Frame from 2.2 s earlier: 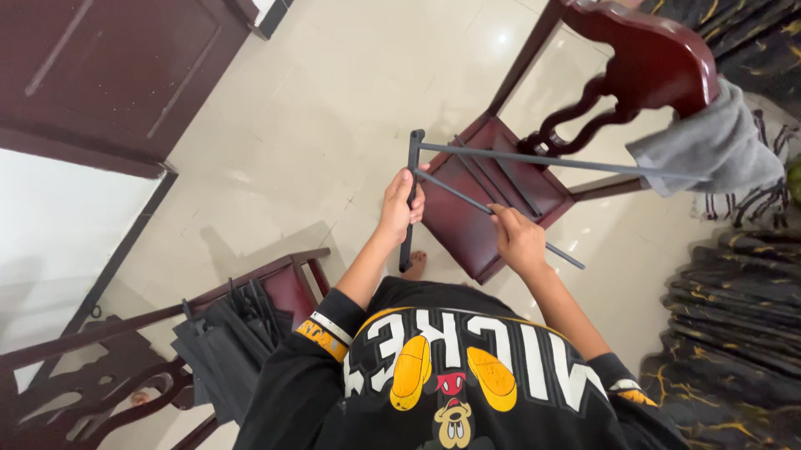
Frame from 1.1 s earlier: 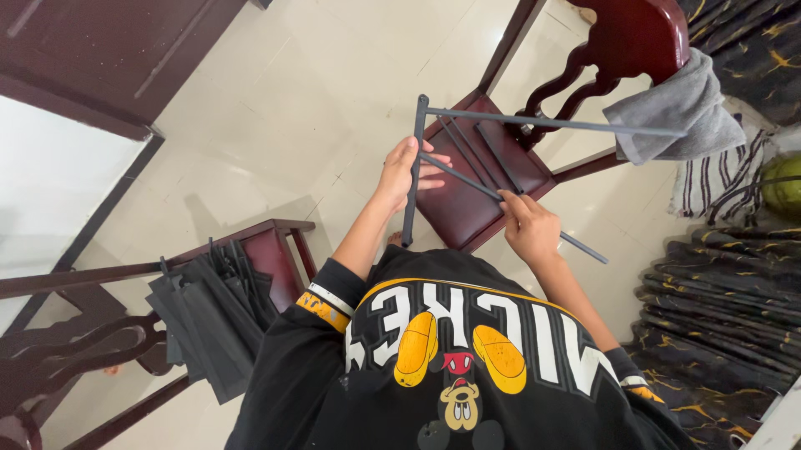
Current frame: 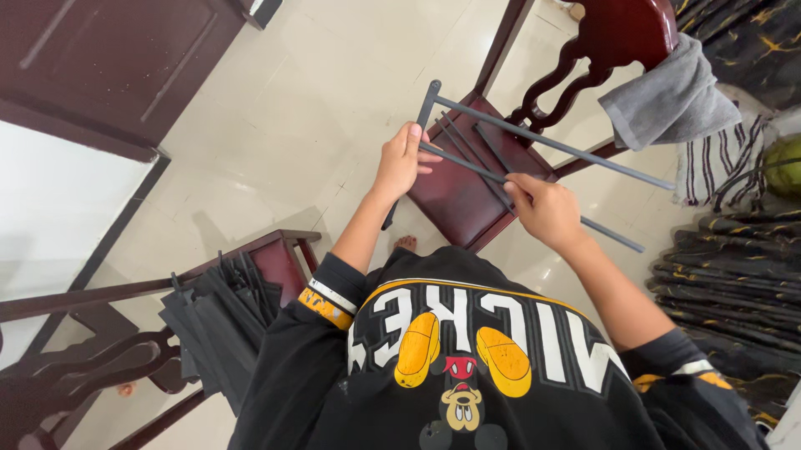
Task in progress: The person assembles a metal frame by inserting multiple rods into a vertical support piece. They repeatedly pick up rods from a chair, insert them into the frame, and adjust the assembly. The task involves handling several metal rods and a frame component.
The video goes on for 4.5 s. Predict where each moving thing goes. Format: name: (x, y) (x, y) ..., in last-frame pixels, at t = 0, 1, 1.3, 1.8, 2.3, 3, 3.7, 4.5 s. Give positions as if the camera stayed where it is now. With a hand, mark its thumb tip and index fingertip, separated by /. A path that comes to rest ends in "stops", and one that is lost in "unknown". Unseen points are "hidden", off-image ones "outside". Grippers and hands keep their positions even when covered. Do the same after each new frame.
gray metal rod: (531, 196) (529, 204) (541, 180) (523, 216) (529, 202) (534, 197) (534, 208) (520, 214)
left hand: (413, 125)/(426, 142) (421, 140)/(429, 133) (415, 134)/(421, 134) (421, 144)/(427, 132) (421, 146)/(425, 141) (417, 145)/(422, 141) (420, 155)/(422, 154) (420, 156)/(424, 148)
right hand: (510, 188)/(510, 181) (496, 184)/(497, 196) (495, 176)/(504, 159) (487, 196)/(487, 200) (491, 187)/(496, 178) (489, 186)/(496, 178) (487, 192)/(497, 193) (486, 195)/(487, 198)

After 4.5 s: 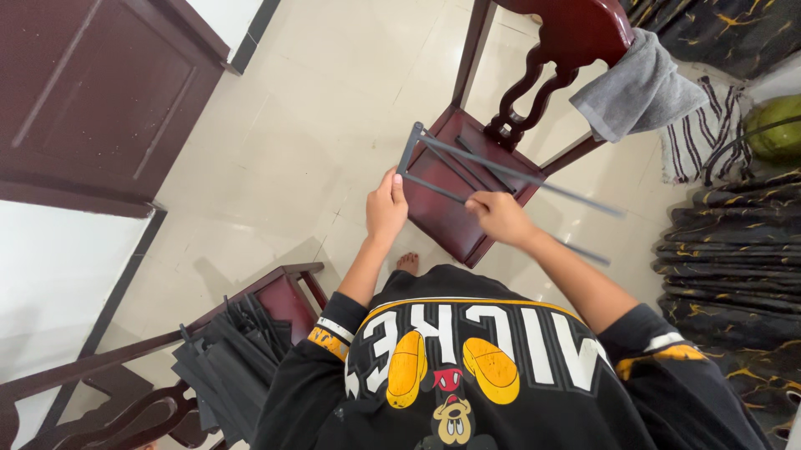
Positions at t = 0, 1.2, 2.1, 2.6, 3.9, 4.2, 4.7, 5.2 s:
black support bar with attached rod: (398, 179) (393, 190) (342, 196) (345, 200) (343, 189) (338, 196) (342, 175) (348, 187)
gray metal rod: (504, 217) (514, 199) (449, 175) (443, 170) (450, 160) (442, 162) (441, 145) (464, 157)
gray metal rod: (459, 175) (459, 175) (459, 175) (459, 175) (458, 195) (457, 206) (463, 228) (439, 241)
left hand: (397, 177)/(400, 168) (389, 175)/(399, 177) (334, 188)/(351, 206) (335, 191)/(352, 207) (332, 179)/(350, 196) (327, 188)/(345, 197) (337, 174)/(352, 178) (342, 181)/(357, 179)
right hand: (468, 204)/(470, 206) (469, 195)/(472, 188) (525, 177)/(524, 172) (520, 198)/(513, 187) (471, 214)/(469, 193) (465, 223)/(465, 211) (469, 234)/(472, 231) (470, 236)/(469, 229)

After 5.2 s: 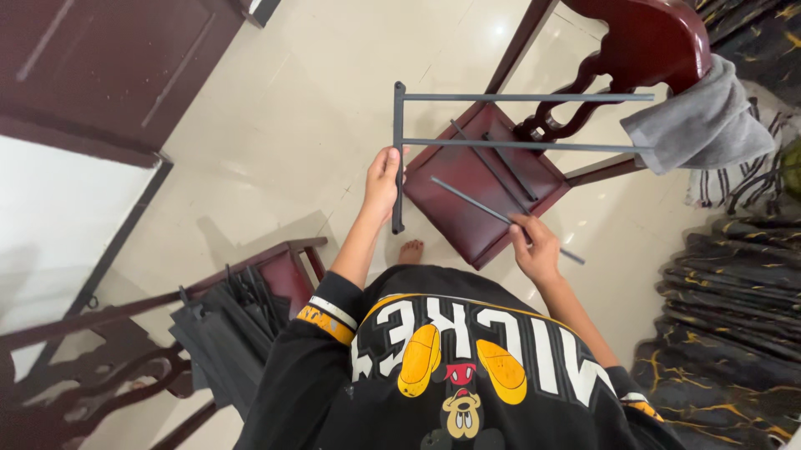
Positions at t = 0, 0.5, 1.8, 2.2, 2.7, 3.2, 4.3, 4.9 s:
black support bar with attached rod: (398, 159) (400, 168) (417, 161) (417, 153) (427, 157) (429, 156) (428, 156) (420, 165)
gray metal rod: (523, 145) (576, 118) (559, 168) (548, 167) (545, 200) (550, 184) (540, 201) (557, 164)
gray metal rod: (508, 220) (487, 257) (522, 275) (518, 263) (514, 260) (529, 254) (516, 254) (552, 233)
left hand: (394, 151)/(408, 152) (391, 157)/(410, 166) (410, 147)/(428, 161) (408, 139)/(427, 155) (422, 144)/(437, 160) (425, 157)/(426, 169) (417, 161)/(417, 169) (414, 166)/(423, 181)
right hand: (514, 226)/(514, 219) (505, 227)/(504, 220) (521, 222)/(519, 211) (517, 216)/(517, 207) (511, 230)/(504, 243) (510, 221)/(523, 214) (498, 229)/(500, 228) (511, 206)/(514, 201)

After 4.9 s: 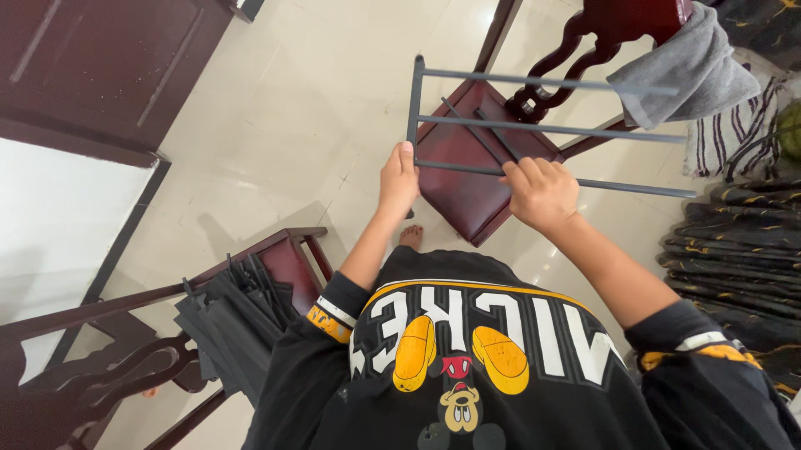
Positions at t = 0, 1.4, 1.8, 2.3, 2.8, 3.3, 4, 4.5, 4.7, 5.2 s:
gray metal rod: (551, 129) (529, 152) (539, 139) (528, 153) (532, 145) (528, 148) (523, 145) (538, 181) (521, 160) (534, 161)
gray metal rod: (551, 179) (521, 199) (540, 186) (517, 199) (519, 195) (534, 186) (528, 185) (516, 217) (533, 192) (518, 203)
right hand: (506, 174)/(510, 168) (500, 190)/(501, 188) (509, 183)/(508, 180) (491, 190)/(498, 182) (500, 190)/(495, 185) (497, 183)/(497, 173) (494, 183)/(497, 175) (497, 207)/(498, 205) (498, 194)/(503, 186) (498, 189)/(499, 199)

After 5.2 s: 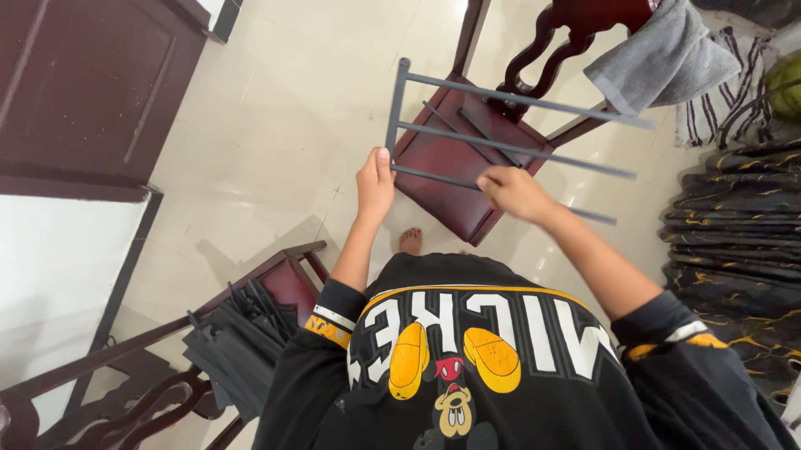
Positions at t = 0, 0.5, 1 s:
black support bar with attached rod: (389, 145) (399, 172) (389, 156)
gray metal rod: (513, 149) (528, 137) (511, 128)
gray metal rod: (502, 193) (532, 168) (520, 171)
left hand: (383, 148)/(391, 161) (391, 166)/(404, 187) (383, 160)/(397, 176)
right hand: (480, 180)/(482, 190) (484, 176)/(483, 166) (487, 174)/(483, 173)

